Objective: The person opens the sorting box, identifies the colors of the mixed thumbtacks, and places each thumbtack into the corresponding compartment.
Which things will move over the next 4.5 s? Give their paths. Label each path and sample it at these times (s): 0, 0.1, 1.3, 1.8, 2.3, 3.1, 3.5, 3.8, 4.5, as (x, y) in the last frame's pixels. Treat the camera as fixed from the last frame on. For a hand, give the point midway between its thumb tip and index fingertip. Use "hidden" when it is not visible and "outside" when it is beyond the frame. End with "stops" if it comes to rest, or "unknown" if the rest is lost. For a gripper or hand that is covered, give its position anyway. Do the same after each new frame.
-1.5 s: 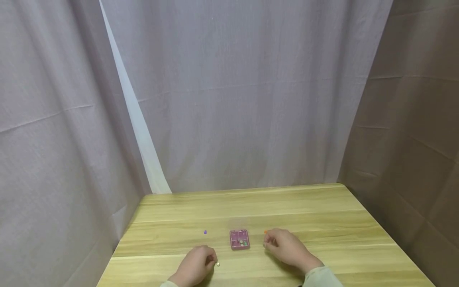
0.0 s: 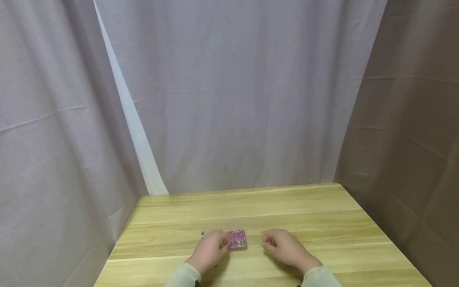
gold thumbtack: (216, 265) (216, 265) hidden hidden hidden hidden hidden (232, 241) (233, 241)

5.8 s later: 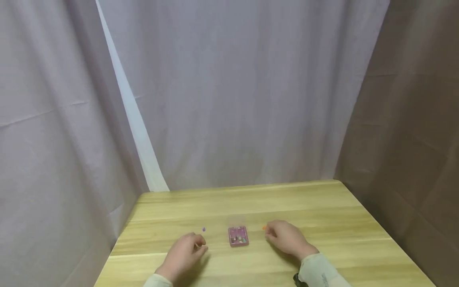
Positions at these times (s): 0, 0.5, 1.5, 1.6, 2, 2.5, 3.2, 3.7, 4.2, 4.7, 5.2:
orange thumbtack: (266, 228) (266, 228) (265, 229) (265, 229) (264, 228) (255, 227) (245, 228) (242, 230) (243, 233) stops
right hand: (274, 235) (277, 229) (273, 229) (272, 229) (271, 228) (264, 226) (252, 229) (250, 230) (255, 228) (270, 224) (271, 228)

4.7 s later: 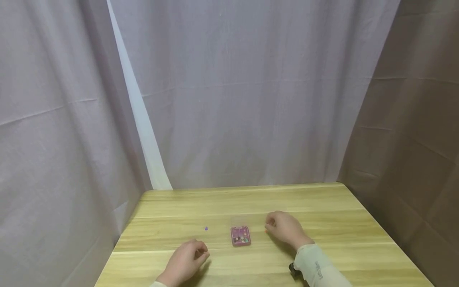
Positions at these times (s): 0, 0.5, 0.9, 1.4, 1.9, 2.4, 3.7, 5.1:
orange thumbtack: hidden hidden hidden hidden (258, 229) (247, 230) (245, 233) hidden
left hand: (217, 253) (217, 252) (217, 252) (217, 253) (218, 254) (218, 254) (214, 238) (215, 229)
right hand: (273, 225) (274, 228) (272, 231) (271, 232) (266, 229) (255, 230) (265, 229) (273, 230)

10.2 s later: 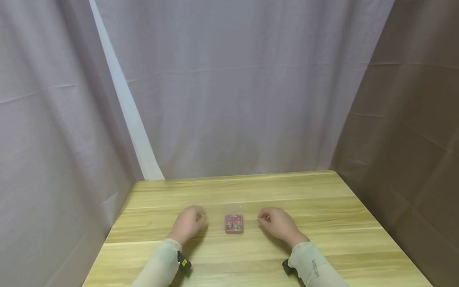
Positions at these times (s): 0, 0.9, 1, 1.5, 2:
left hand: (214, 215) (213, 228) (214, 227) (219, 224) (229, 221)

